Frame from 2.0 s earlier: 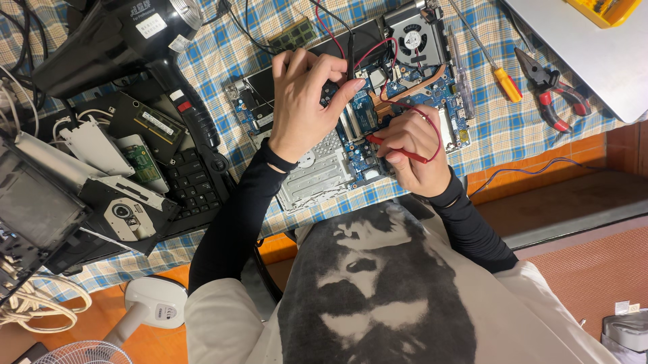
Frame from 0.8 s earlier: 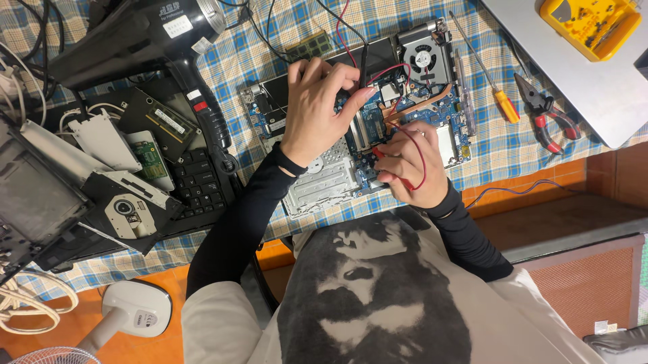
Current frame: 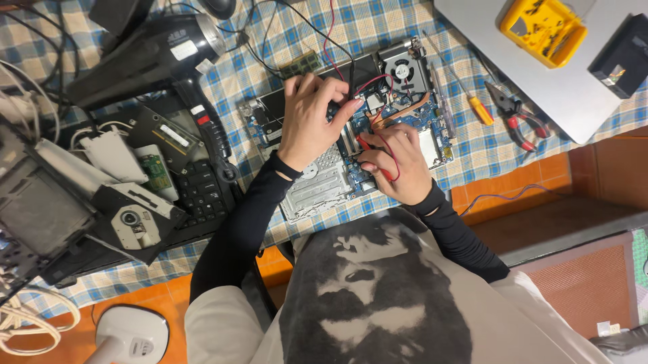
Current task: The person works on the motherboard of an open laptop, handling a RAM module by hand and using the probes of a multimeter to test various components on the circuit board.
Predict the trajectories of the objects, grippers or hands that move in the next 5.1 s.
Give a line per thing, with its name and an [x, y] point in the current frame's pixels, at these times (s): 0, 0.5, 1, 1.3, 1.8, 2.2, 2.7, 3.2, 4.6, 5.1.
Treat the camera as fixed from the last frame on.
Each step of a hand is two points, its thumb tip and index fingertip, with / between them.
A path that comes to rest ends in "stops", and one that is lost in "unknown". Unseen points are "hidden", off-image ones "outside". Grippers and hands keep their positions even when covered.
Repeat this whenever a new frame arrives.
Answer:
red multimeter probe: [375, 160] [372, 166] [375, 169] [378, 165] [384, 163] [387, 161] [388, 163] [380, 163] [382, 176] [372, 175]
black multimeter probe: [351, 81] [354, 93] [356, 92] [354, 89] [364, 85] [365, 83] [362, 87] [354, 88] [348, 96] [342, 96]
left hand: [360, 103]/[345, 94] [361, 109]/[345, 102] [363, 114]/[347, 105] [364, 111]/[348, 103] [371, 106]/[355, 97] [373, 105]/[358, 94] [372, 108]/[355, 99] [362, 105]/[345, 94] [360, 115]/[344, 104] [352, 113]/[336, 103]
right hand: [363, 166]/[364, 159] [362, 170]/[361, 163] [363, 174]/[362, 166] [367, 168]/[363, 158] [374, 164]/[370, 155] [377, 163]/[373, 154] [378, 167]/[374, 158] [376, 172]/[373, 161] [376, 183]/[370, 171] [367, 181]/[364, 171]

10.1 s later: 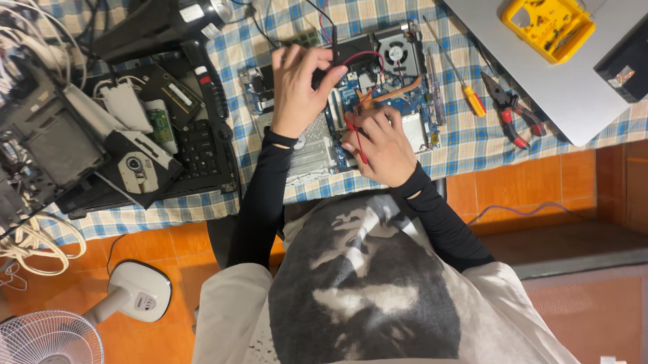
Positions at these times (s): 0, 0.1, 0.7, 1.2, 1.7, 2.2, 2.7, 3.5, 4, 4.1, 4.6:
black multimeter probe: [335, 49] [335, 48] [345, 55] [345, 50] [355, 43] [353, 46] stops
left hand: [344, 68]/[329, 59] [345, 68]/[330, 58] [351, 79]/[335, 65] [353, 73]/[336, 60] [357, 69]/[344, 54] [355, 71]/[342, 60] [354, 69]/[339, 59] [353, 69]/[339, 60] [354, 70]/[339, 60] stops

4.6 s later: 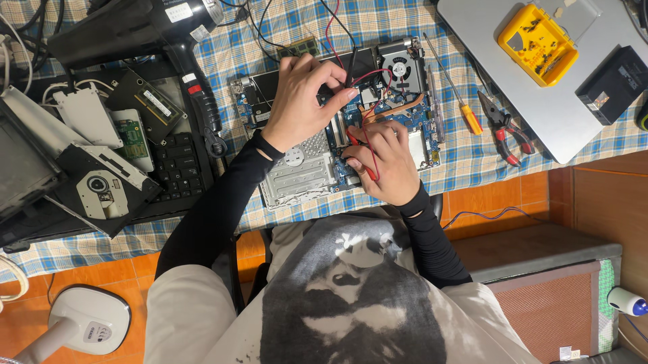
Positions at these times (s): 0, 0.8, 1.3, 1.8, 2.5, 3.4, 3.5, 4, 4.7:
black multimeter probe: [350, 69] [351, 68] [350, 68] [346, 63] [348, 61] [341, 56] [344, 61] [348, 67] [344, 63]
left hand: [354, 92]/[341, 85] [354, 93]/[340, 85] [355, 93]/[339, 83] [354, 86]/[339, 74] [353, 86]/[340, 75] [349, 78]/[338, 71] [351, 82]/[338, 74] [354, 90]/[339, 82] [352, 87]/[337, 77]
right hand: [350, 160]/[350, 154] [351, 160]/[351, 155] [350, 163]/[355, 157] [354, 169]/[362, 165] [351, 162]/[351, 154] stops

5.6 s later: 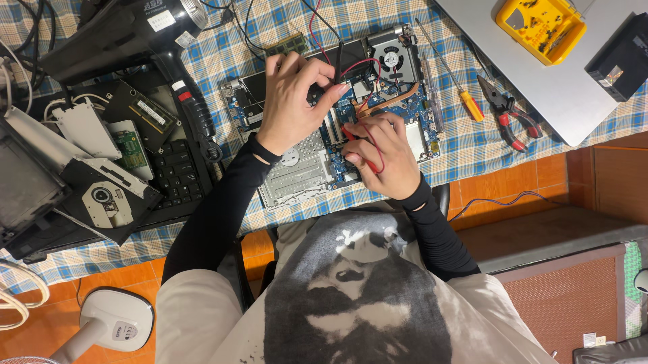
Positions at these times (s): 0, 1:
red multimeter probe: [360, 151] outside
black multimeter probe: [338, 64] outside
left hand: [345, 88]/[329, 80] outside
right hand: [347, 156]/[350, 151] outside

